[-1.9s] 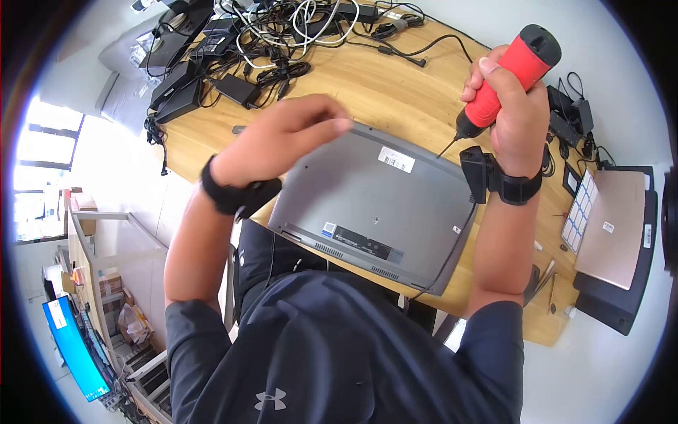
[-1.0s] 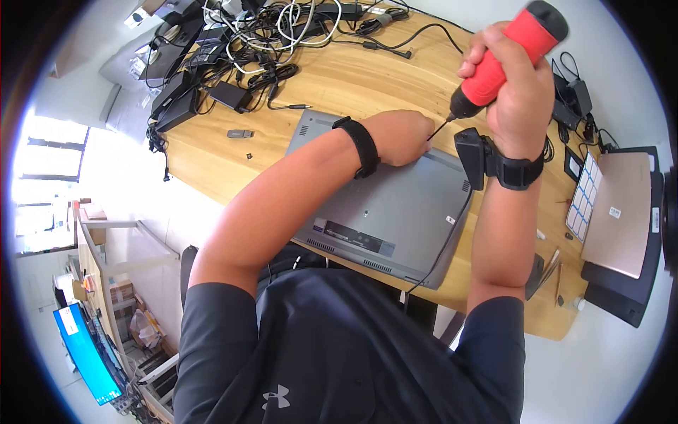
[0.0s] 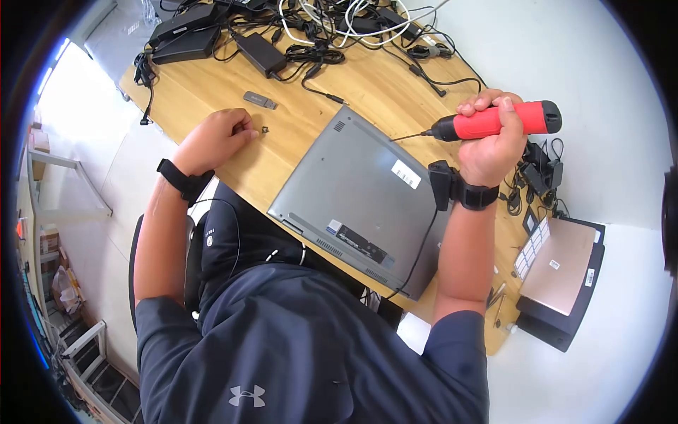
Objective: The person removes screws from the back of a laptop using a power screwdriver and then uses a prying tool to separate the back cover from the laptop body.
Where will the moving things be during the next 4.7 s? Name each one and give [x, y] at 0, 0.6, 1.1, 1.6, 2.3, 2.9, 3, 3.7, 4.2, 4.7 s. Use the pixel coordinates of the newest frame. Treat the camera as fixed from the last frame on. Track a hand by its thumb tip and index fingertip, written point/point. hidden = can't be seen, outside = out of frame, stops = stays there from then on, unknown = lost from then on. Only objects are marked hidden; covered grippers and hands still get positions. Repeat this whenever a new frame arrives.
red and black power screwdriver: [494, 122] [463, 100] [471, 93] [476, 92] [488, 104] [492, 102] [473, 88] [395, 57] [394, 54] [394, 50]
left hand: [253, 133]/[242, 134] [262, 133]/[251, 132] [312, 118]/[289, 116] [395, 130]/[386, 132] [383, 140]/[377, 137] [303, 109]/[298, 102] [259, 118]/[255, 113] [256, 129]/[259, 125] [288, 118]/[293, 114] [341, 116]/[340, 117]
right hand: [505, 102]/[499, 100] [466, 74]/[467, 78] [475, 70]/[472, 73] [479, 69]/[473, 74] [504, 81]/[494, 84] [529, 81]/[512, 81] [502, 63]/[488, 66] [405, 27]/[402, 32] [399, 24]/[400, 31] [390, 27]/[399, 31]

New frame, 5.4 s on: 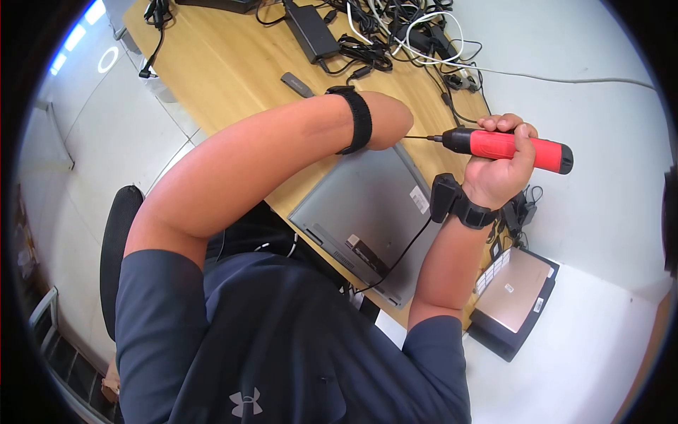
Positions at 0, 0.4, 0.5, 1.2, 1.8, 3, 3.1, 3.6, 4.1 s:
red and black power screwdriver: [503, 146] [508, 184] [490, 178] [481, 168] stops
gray laptop with back cover: [371, 214] [371, 214] [371, 214] [371, 214] [379, 212] stops
small flat metal prying tool: hidden hidden hidden hidden [430, 322] [309, 298] [300, 289] [298, 278] [297, 279]
left hand: [377, 135]/[373, 134] [384, 134]/[384, 130] [377, 133]/[376, 124] [291, 122]/[289, 117] [312, 217]/[322, 194] [291, 270]/[308, 233] stops
right hand: [524, 130]/[518, 129] [529, 190]/[515, 180] [509, 185]/[494, 177] [510, 258]/[503, 254] [430, 326]/[432, 325] [321, 302]/[322, 303] [311, 293]/[311, 295] [309, 284]/[304, 285] [305, 286]/[304, 286]

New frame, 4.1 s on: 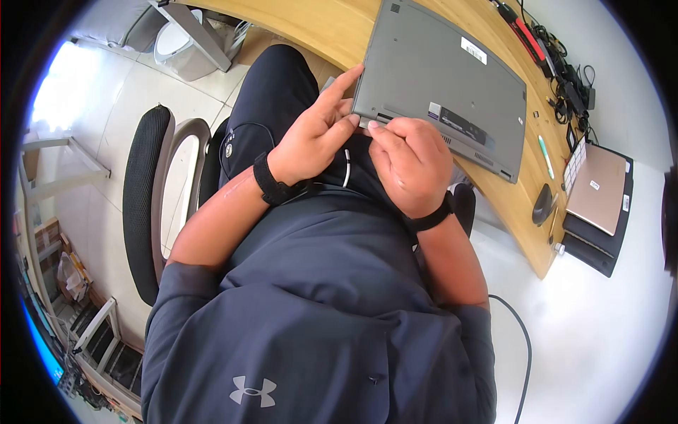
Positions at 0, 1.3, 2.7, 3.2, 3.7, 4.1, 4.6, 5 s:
gray laptop with back cover: [447, 85] [451, 75] [445, 80] [438, 78] [423, 77] [439, 89] stops
small flat metal prying tool: [366, 124] [459, 127] [423, 123] [398, 132] [361, 58] [316, 62] [310, 60] [308, 61]
left hand: [355, 120]/[364, 71] [359, 78]/[368, 46] [352, 88]/[357, 56] [333, 93]/[341, 60] [321, 92]/[333, 59] [312, 92]/[326, 55] [309, 93]/[317, 48] [310, 93]/[316, 49]
right hand: [379, 139]/[378, 125] [466, 135]/[473, 127] [428, 128]/[435, 130] [408, 137]/[412, 139] [383, 52]/[363, 44] [338, 47]/[317, 44] [333, 46]/[306, 41] [331, 45]/[306, 40]

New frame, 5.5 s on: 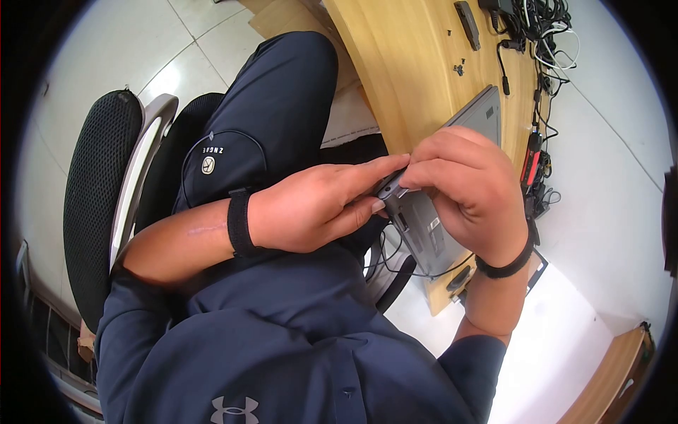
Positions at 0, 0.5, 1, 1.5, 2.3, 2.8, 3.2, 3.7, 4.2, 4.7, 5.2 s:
gray laptop with back cover: [443, 193] [449, 193] [464, 186] [459, 184] [457, 181] [459, 187] [469, 174] stops
small flat metal prying tool: [400, 191] [395, 181] [436, 165] [445, 156] [438, 155] [432, 147] [472, 137] [465, 133] [465, 131] [456, 124] [469, 127]
right hand: [430, 178]/[420, 176] [424, 162]/[421, 161] [459, 163]/[456, 166] [464, 150]/[465, 150] [465, 150]/[461, 148] [454, 139]/[450, 135] [490, 137]/[491, 133] [483, 131]/[483, 129] [487, 125]/[484, 125] [473, 119]/[470, 114] [489, 124]/[487, 123]

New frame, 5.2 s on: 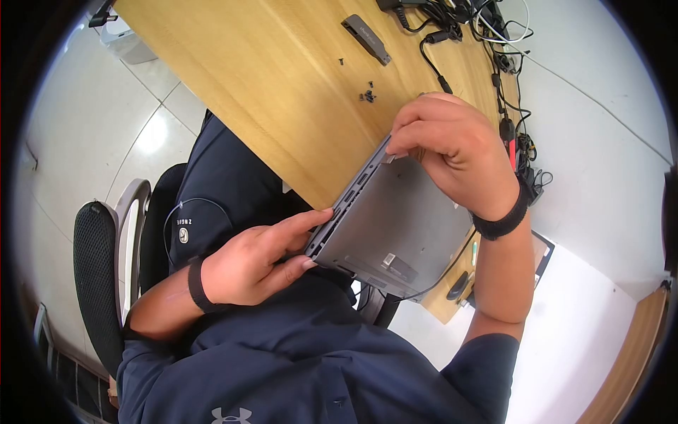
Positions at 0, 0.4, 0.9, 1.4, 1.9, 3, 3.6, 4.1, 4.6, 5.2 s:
gray laptop with back cover: [396, 207] [398, 207] [404, 201] [404, 200] [410, 200] [442, 186] [446, 179] stops
small flat metal prying tool: [390, 158] [387, 151] [427, 122] [419, 115] [417, 114] [447, 102] [448, 100] [447, 100] stops
left hand: [301, 262]/[326, 209] [304, 266]/[325, 211] [303, 269]/[323, 213] [303, 270]/[322, 215] [304, 269]/[321, 213] [286, 272]/[295, 226] [289, 273]/[297, 228] [287, 274]/[295, 231] [293, 272]/[306, 226] [299, 274]/[328, 229]
right hand: [416, 146]/[408, 148] [417, 139]/[405, 140] [449, 115]/[435, 113] [444, 108]/[432, 106] [444, 104]/[430, 102] [457, 109]/[451, 110] [459, 111]/[456, 110] [457, 112]/[457, 113] [454, 108]/[452, 108] [453, 109]/[452, 109]

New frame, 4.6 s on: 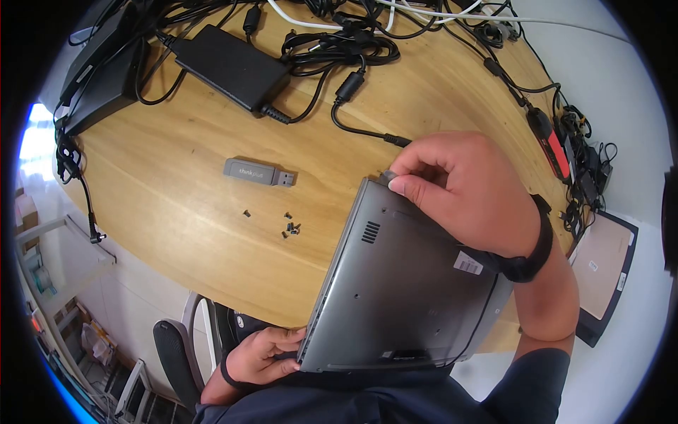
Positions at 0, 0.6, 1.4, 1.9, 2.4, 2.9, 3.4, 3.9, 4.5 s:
gray laptop with back cover: [411, 281] [410, 283] [408, 285] [422, 328] [433, 335] [445, 338] [443, 338] [446, 336] [444, 318]
small flat metal prying tool: [387, 177] [387, 178] [410, 177] [479, 363] [462, 368] [471, 382] [462, 371] [462, 371] [487, 343]
left hand: [301, 364]/[302, 332] [302, 368]/[312, 339] [301, 364]/[309, 335] [305, 357]/[303, 317] [351, 360]/[315, 330] [380, 373]/[376, 352] [407, 377]/[422, 363] [402, 374]/[423, 362] [401, 372]/[423, 362]
right hand: [404, 184]/[406, 180] [406, 182]/[408, 181] [430, 192]/[432, 188] [479, 366]/[485, 364] [462, 370]/[467, 371] [476, 381]/[480, 383] [467, 371]/[467, 376] [466, 371]/[467, 375] [489, 349]/[490, 334]

